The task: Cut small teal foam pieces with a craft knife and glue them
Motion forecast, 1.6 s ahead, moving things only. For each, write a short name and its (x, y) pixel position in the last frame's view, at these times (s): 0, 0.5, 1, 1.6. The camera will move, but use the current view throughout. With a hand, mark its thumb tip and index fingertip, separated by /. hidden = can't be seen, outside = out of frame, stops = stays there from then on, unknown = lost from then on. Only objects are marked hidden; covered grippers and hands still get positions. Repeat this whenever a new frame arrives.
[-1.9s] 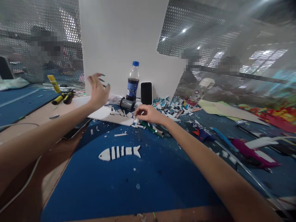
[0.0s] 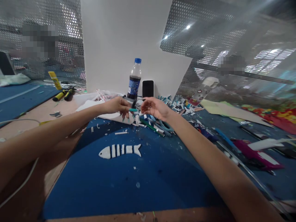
left hand: (133, 110)/(130, 115) (136, 111)/(132, 117) (137, 113)/(135, 109) (104, 94)/(103, 95)
right hand: (145, 96)/(143, 106) (137, 100)/(143, 107) (132, 106)/(136, 117) (132, 113)/(134, 120)

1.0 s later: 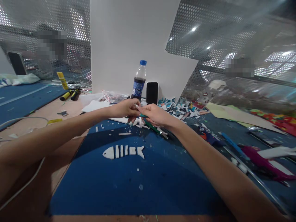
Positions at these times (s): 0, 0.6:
left hand: (141, 115)/(139, 111) (109, 95)/(108, 96)
right hand: (136, 108)/(140, 119) (136, 114)/(138, 122)

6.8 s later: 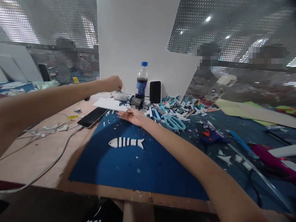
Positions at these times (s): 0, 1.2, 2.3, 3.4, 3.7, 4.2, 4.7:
left hand: (121, 89)/(119, 90) (132, 124)/(134, 124) (131, 119)/(131, 120) (131, 120)/(131, 120) (132, 124)/(133, 124) (133, 124)/(131, 124) (133, 126)/(132, 126)
right hand: (127, 112)/(125, 109) (147, 112)/(148, 124) (142, 117)/(141, 125) (135, 119)/(137, 125) (136, 117)/(141, 126) (134, 121)/(141, 129) (142, 117)/(142, 128)

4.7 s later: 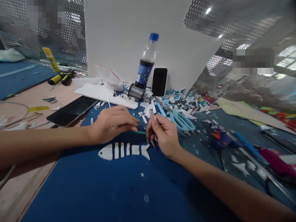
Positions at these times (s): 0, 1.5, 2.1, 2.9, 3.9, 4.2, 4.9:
left hand: (137, 128)/(136, 127) (138, 134)/(136, 132) (138, 134)/(137, 131) (139, 134)/(134, 133) (137, 133)/(134, 132) (137, 132)/(134, 131) (139, 129)/(135, 128)
right hand: (152, 115)/(151, 131) (144, 131)/(147, 144) (144, 131)/(148, 143) (142, 134)/(151, 145) (141, 134)/(150, 144) (140, 131)/(148, 141) (137, 125)/(144, 137)

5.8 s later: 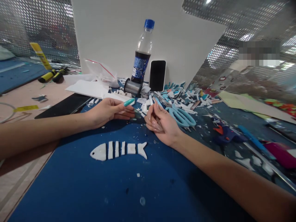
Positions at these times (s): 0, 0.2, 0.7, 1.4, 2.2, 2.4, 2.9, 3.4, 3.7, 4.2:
left hand: (131, 105)/(133, 110) (129, 110)/(133, 107) (132, 107)/(125, 115) (132, 111)/(128, 113) (129, 104)/(121, 116) (129, 103)/(123, 116) (130, 107)/(126, 118) stops
right hand: (153, 100)/(152, 113) (151, 101)/(151, 115) (146, 106)/(147, 122) (147, 105)/(147, 122) (146, 110)/(144, 126) (142, 111)/(142, 127) (138, 115)/(140, 128) stops

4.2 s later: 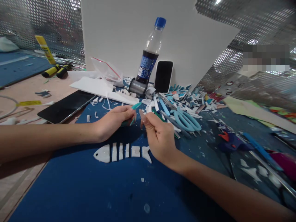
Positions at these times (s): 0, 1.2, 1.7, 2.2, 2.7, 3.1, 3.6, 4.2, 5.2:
left hand: (136, 109)/(131, 121) (132, 104)/(122, 114) (133, 107)/(124, 115) (131, 116)/(124, 116) (128, 113)/(125, 116) (134, 110)/(129, 119) (136, 111)/(130, 121) (137, 110)/(130, 121) (136, 113)/(132, 121)
right hand: (143, 118)/(146, 132) (143, 117)/(143, 128) (141, 119)/(143, 134) (151, 110)/(148, 124) (153, 108)/(150, 122) (148, 117)/(146, 132) (146, 120)/(146, 136) (147, 119)/(145, 135) (144, 118)/(146, 134)

